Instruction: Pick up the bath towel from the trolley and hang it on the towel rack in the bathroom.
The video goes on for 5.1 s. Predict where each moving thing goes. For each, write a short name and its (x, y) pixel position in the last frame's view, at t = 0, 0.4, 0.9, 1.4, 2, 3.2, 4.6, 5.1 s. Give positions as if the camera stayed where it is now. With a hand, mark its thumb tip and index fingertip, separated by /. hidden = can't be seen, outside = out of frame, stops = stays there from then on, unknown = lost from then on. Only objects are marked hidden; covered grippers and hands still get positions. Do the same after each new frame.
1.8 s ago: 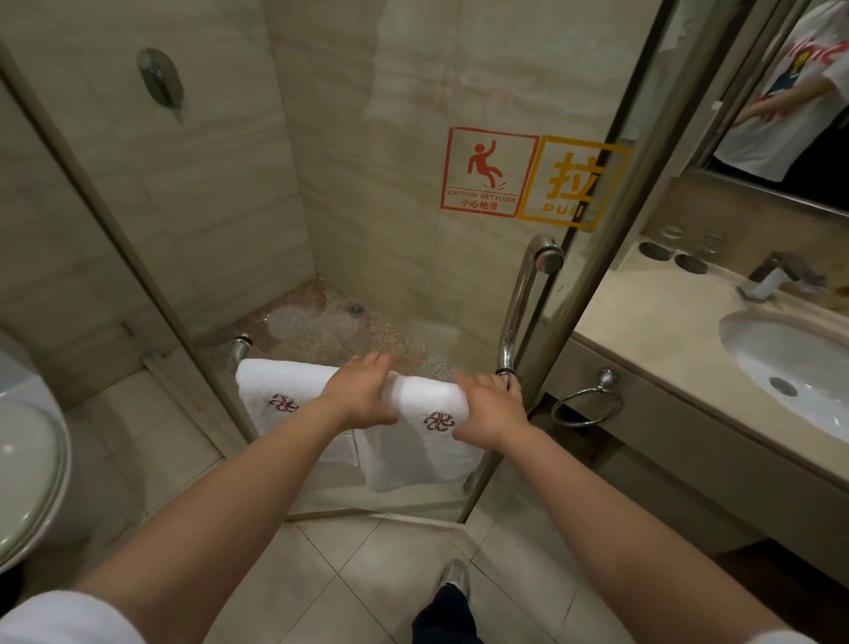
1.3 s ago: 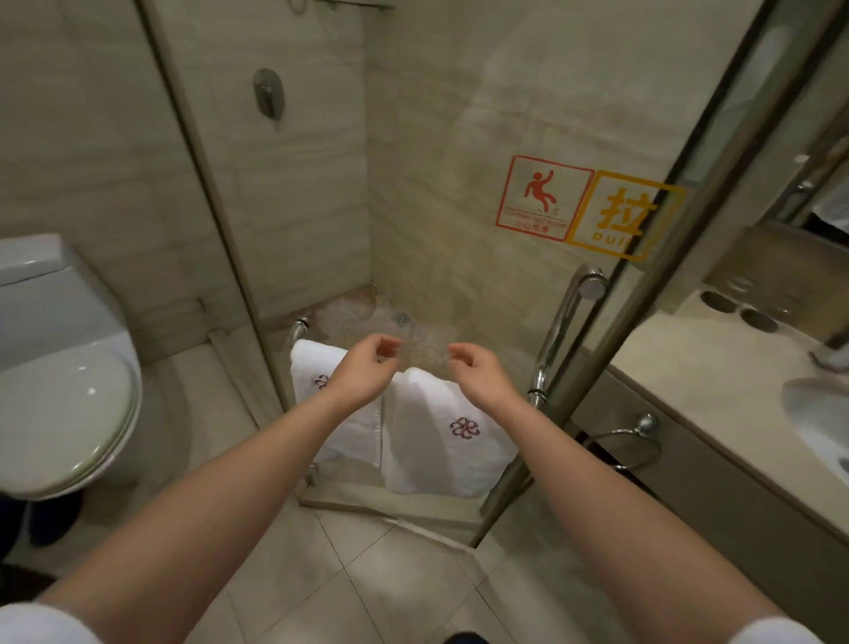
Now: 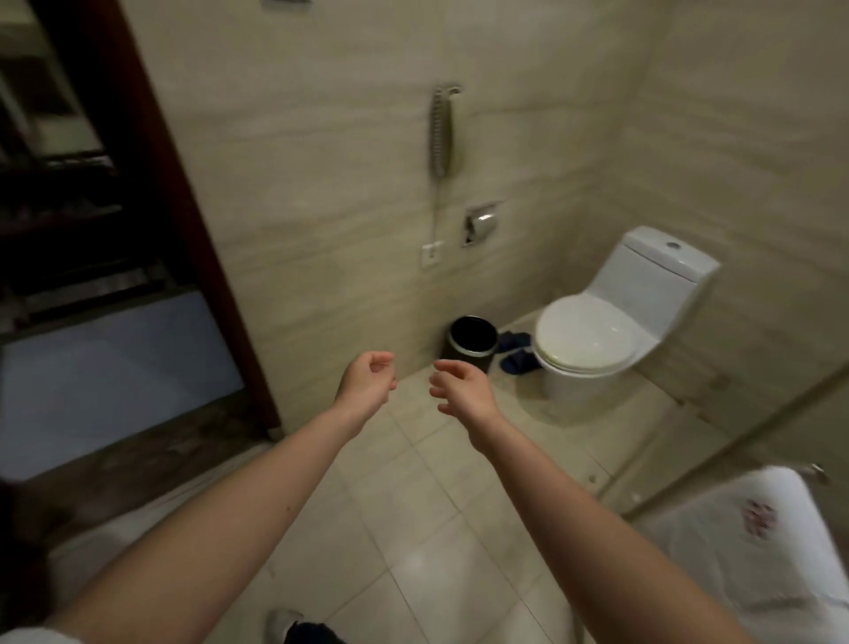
left hand: (389, 364)/(392, 357) (207, 308)/(210, 301) (17, 286)/(22, 281) outside outside/(4, 125) (267, 87)/(274, 88) (484, 87)/(487, 89) (536, 85)/(539, 88)
right hand: (434, 377)/(433, 365) (245, 309)/(248, 299) (75, 269)/(83, 261) outside (34, 131)/(48, 130) (280, 98)/(290, 101) (494, 94)/(501, 98) (545, 92)/(552, 96)

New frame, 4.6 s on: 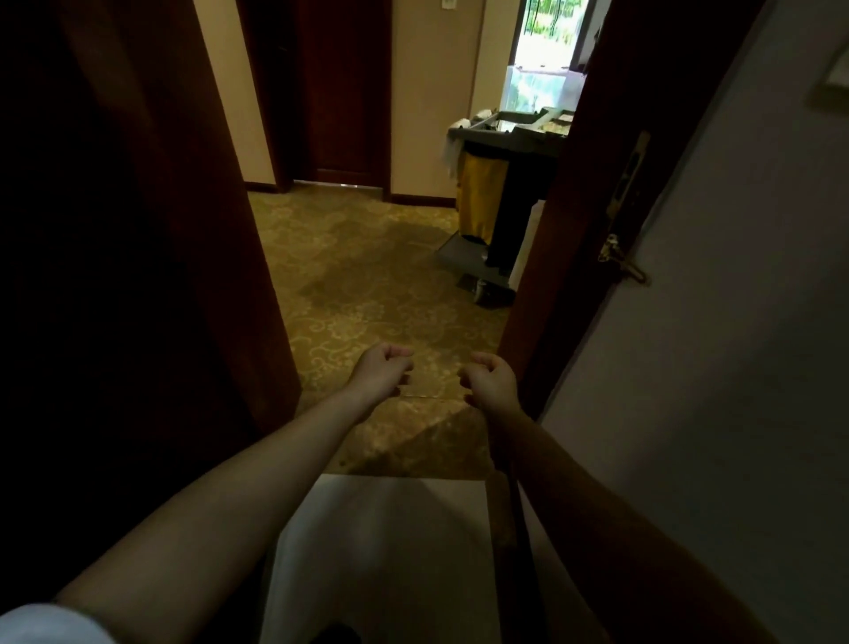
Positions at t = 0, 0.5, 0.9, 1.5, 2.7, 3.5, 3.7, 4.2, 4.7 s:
left hand: (408, 357)/(414, 351) (422, 228)/(425, 229) (443, 195)/(447, 196) (495, 154)/(499, 155) (641, 135)/(648, 135) (684, 131)/(688, 131) (684, 130)/(689, 132) (688, 124)/(696, 124) (689, 121)/(696, 120)
right hand: (462, 367)/(469, 356) (455, 239)/(463, 236) (467, 204)/(476, 203) (515, 162)/(523, 161) (654, 142)/(664, 143) (688, 136)/(703, 126) (682, 146)/(696, 130) (679, 145)/(700, 126) (696, 135)/(704, 128)

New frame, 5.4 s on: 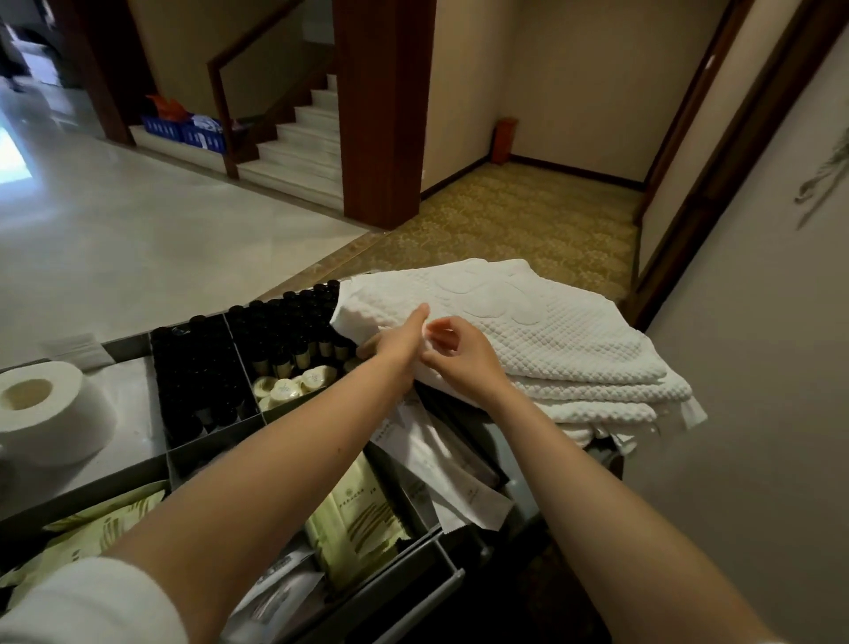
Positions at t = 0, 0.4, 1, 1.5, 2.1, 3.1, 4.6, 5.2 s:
white textured bath towel: (504, 319) (498, 320) (493, 321) (492, 320) (494, 319) (490, 318) outside hidden
white textured bath towel: (544, 405) (497, 395) (498, 399) (500, 399) (500, 399) (497, 397) outside hidden
left hand: (421, 300)/(367, 354) (428, 313)/(360, 342) (427, 331)/(358, 340) (426, 332)/(360, 337) (424, 331)/(358, 336) (433, 325)/(383, 306) unknown
right hand: (422, 353)/(429, 331) (545, 373)/(546, 356) (571, 397)/(578, 401) (600, 382)/(623, 392) (590, 351)/(617, 373) (568, 348)/(602, 340) unknown

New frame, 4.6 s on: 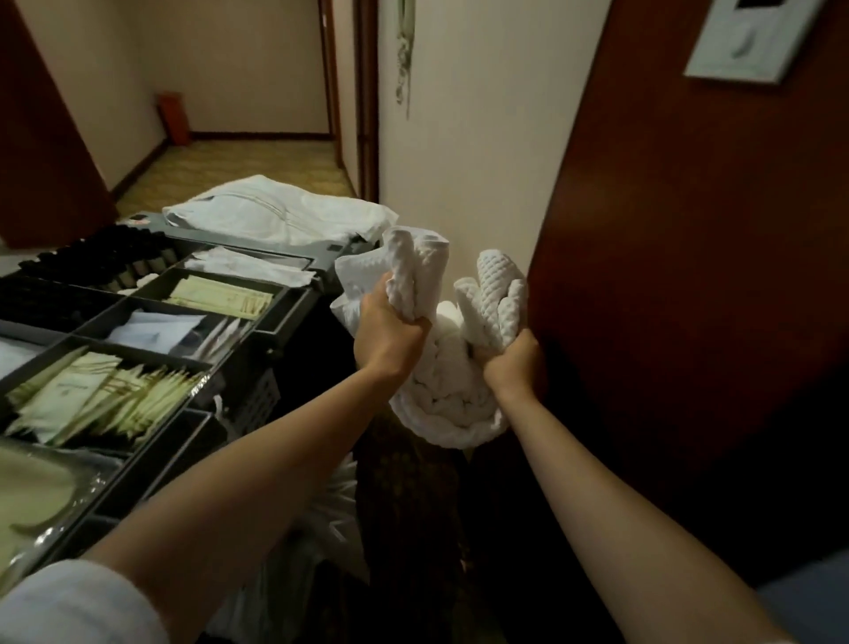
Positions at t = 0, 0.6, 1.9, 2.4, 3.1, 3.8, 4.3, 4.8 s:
white textured bath towel: (447, 352) outside outside outside outside outside outside outside
white textured bath towel: (447, 428) outside outside outside outside outside outside outside
left hand: (429, 317)/(407, 282) (568, 617)/(538, 546) outside outside outside outside outside outside
right hand: (478, 348)/(493, 339) outside/(651, 641) outside outside outside outside outside outside

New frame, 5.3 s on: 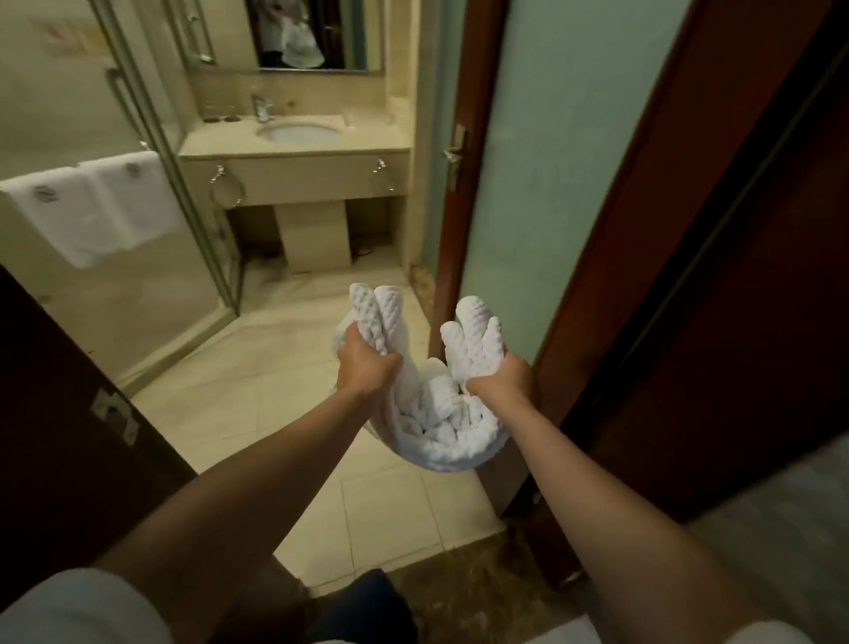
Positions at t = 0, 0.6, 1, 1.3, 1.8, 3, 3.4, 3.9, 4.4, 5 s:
white textured bath towel: (435, 396) (334, 253) (310, 189) (292, 138) (250, 88) (225, 107) (226, 116) (227, 110) (228, 113) (221, 130)
white textured bath towel: (440, 453) (350, 326) (327, 259) (308, 209) (267, 155) (252, 171) (251, 178) (251, 171) (243, 132) (243, 132)
left hand: (396, 357)/(369, 327) (303, 229)/(276, 210) (282, 172)/(258, 160) (267, 128)/(244, 118) (225, 71)/(206, 60) (207, 107)/(185, 105) (206, 130)/(191, 138) (208, 124)/(184, 130) (187, 129)/(175, 132) (186, 129)/(173, 140)
right hand: (471, 367)/(477, 362) (356, 233)/(362, 230) (327, 175)/(332, 168) (310, 129)/(313, 122) (266, 81)/(269, 78) (243, 107)/(251, 101) (259, 123)/(272, 117) (243, 123)/(257, 113) (204, 114)/(195, 110) (188, 113)/(176, 110)

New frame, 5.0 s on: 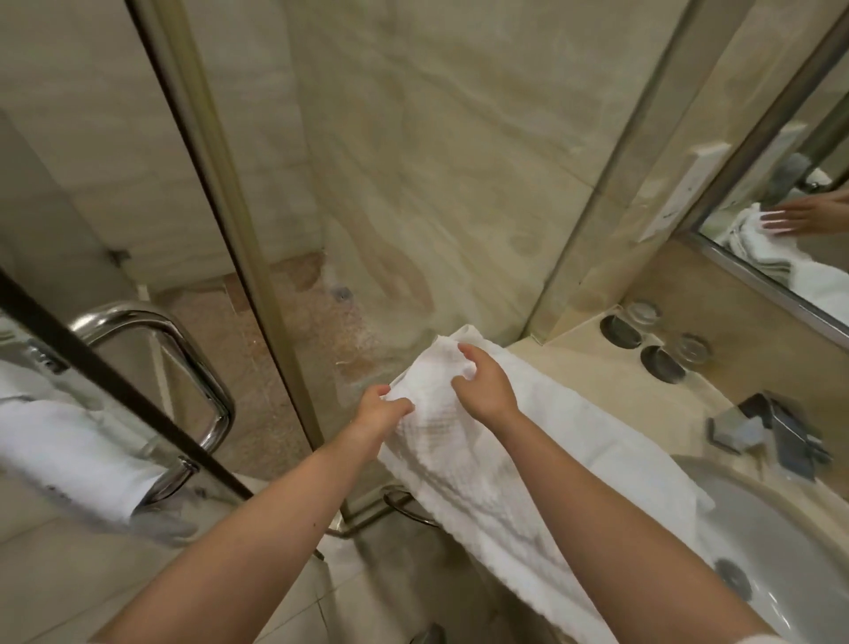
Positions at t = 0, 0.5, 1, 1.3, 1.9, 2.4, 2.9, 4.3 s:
white textured bath towel: (484, 465) (481, 463) (485, 469) (496, 470) (514, 480) (551, 555) outside hidden
left hand: (412, 405)/(387, 388) (422, 402)/(411, 378) (432, 401)/(423, 386) (445, 392)/(458, 369) (490, 410)/(519, 382) (532, 466)/(517, 436) outside/(268, 602) unknown
right hand: (460, 379)/(460, 345) (464, 370)/(458, 366) (466, 370)/(464, 363) (464, 359)/(465, 323) (563, 423)/(547, 402) (673, 490)/(678, 456) outside/(847, 562) unknown

